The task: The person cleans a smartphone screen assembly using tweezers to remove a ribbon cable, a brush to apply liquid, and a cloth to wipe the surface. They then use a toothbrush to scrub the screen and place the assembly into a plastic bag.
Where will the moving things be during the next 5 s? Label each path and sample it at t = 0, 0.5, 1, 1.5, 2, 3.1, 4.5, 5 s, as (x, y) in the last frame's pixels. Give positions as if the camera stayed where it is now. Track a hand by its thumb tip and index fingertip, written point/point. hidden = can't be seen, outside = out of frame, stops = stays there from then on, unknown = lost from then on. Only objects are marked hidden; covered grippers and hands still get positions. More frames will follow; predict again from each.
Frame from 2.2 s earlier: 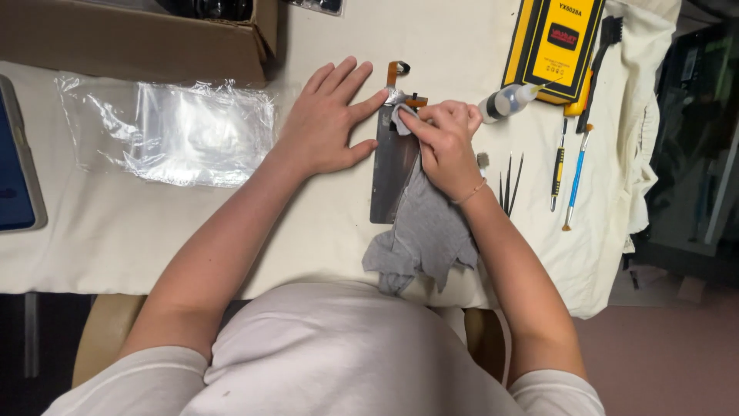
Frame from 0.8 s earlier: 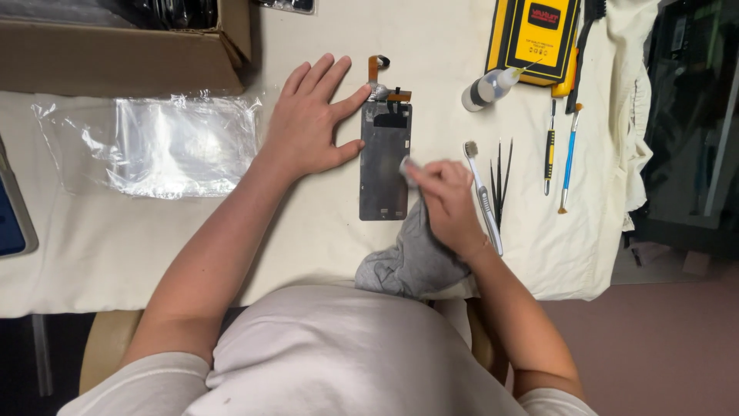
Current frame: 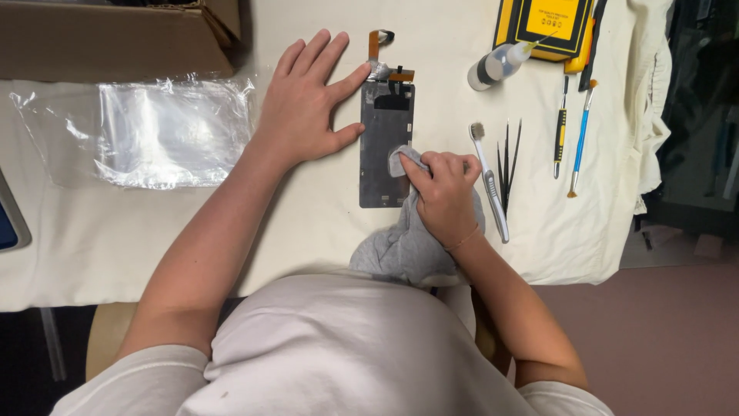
smartphone screen assembly: (386, 142) (385, 143) (373, 142) (385, 137) (387, 138) (387, 142) (384, 109) (377, 101)
gray cloth: (409, 243) (412, 251) (398, 235) (399, 242) (409, 257) (641, 147) (636, 159) (636, 159)
white toothbrush: (491, 183) (491, 183) (491, 183) (491, 183) (491, 183) (491, 183) (491, 183) (480, 168)
left hand: (363, 126)/(371, 66) (364, 126)/(370, 65) (362, 127)/(367, 64) (365, 127)/(368, 63) (361, 119)/(367, 97) (353, 103)/(377, 84) (362, 172)/(364, 143) (333, 156)/(343, 130)
right hand: (431, 170)/(402, 158) (422, 177)/(397, 163) (392, 120)/(364, 98) (391, 145)/(373, 131) (432, 216)/(401, 203) (638, 154)/(677, 143) (380, 170)/(381, 176) (479, 185)/(490, 183)

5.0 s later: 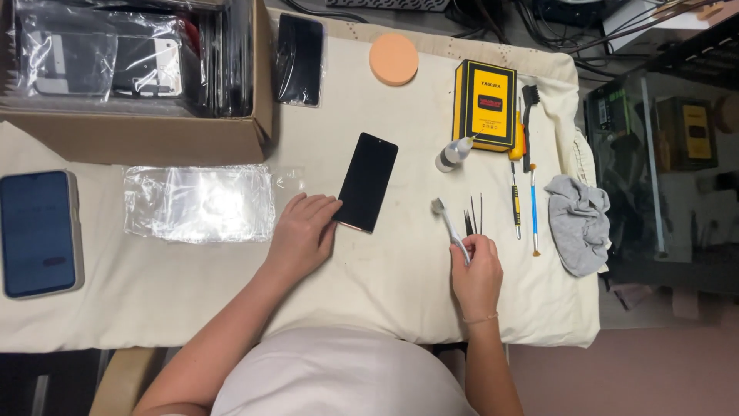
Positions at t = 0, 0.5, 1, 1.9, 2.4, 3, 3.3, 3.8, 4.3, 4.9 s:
white toothbrush: (454, 235) (413, 225) (372, 207) (367, 199) (343, 236) (373, 237) (369, 250) (399, 229) (413, 225) (413, 209)
left hand: (334, 224)/(342, 204) (355, 235)/(343, 173) (340, 222)/(318, 181) (341, 221)/(317, 178) (337, 220)/(319, 178) (329, 218)/(321, 179) (336, 219)/(321, 181) stops
right hand: (455, 248)/(464, 246) (412, 240)/(416, 215) (373, 225)/(371, 197) (370, 222)/(365, 196) (350, 260)/(341, 235) (377, 258)/(375, 232) (370, 267)/(366, 239) (400, 253)/(394, 226) (412, 243)/(411, 215) (409, 223)/(409, 195)

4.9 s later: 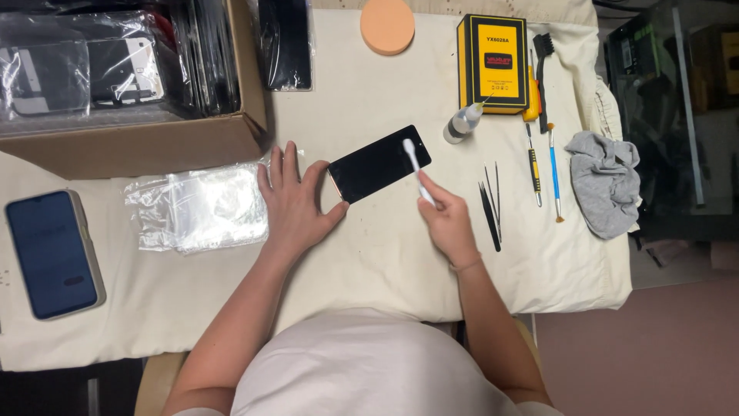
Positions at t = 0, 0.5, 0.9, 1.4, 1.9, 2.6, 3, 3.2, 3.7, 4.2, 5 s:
white toothbrush: (424, 187) (421, 165) (355, 214) (370, 201) (355, 206) (377, 201) (363, 212) (365, 218) (372, 231) (387, 209) (377, 211)
right hand: (420, 202)/(418, 173) (418, 180)/(414, 149) (356, 229)/(344, 204) (369, 213)/(361, 184) (353, 217)/(342, 191) (380, 217)/(371, 188) (366, 225)/(353, 200) (371, 232)/(359, 210) (372, 242)/(358, 218) (386, 226)/(376, 201) (379, 228)/(368, 205)

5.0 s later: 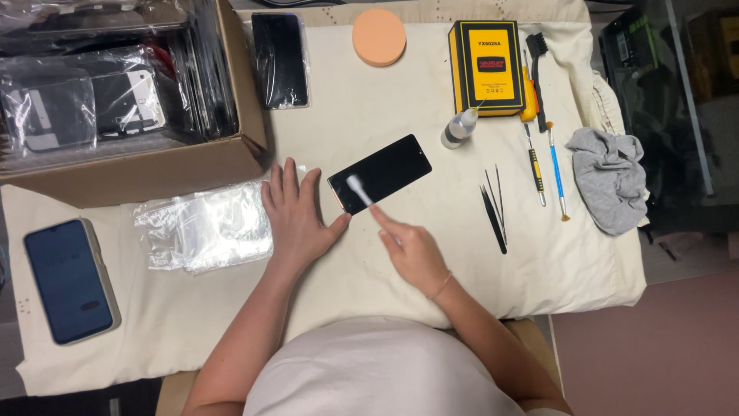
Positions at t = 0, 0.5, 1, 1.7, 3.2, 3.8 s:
smartphone screen assembly: (380, 174) (381, 172) (371, 174) (371, 174) (403, 120) (400, 139)
white toothbrush: (381, 217) (376, 236) (462, 211) (465, 220) stops
clear plastic bag: hidden hidden hidden (259, 222) (360, 253) (356, 261)
left hand: (351, 220)/(318, 172) (352, 216)/(320, 170) (355, 223)/(295, 161) (256, 295)/(199, 240) (347, 188)/(352, 174) (345, 190)/(354, 179)
right hand: (385, 234)/(373, 212) (381, 253)/(367, 234) (455, 230)/(459, 199) (296, 224)/(299, 188) (450, 99)/(468, 56) (440, 120)/(452, 81)

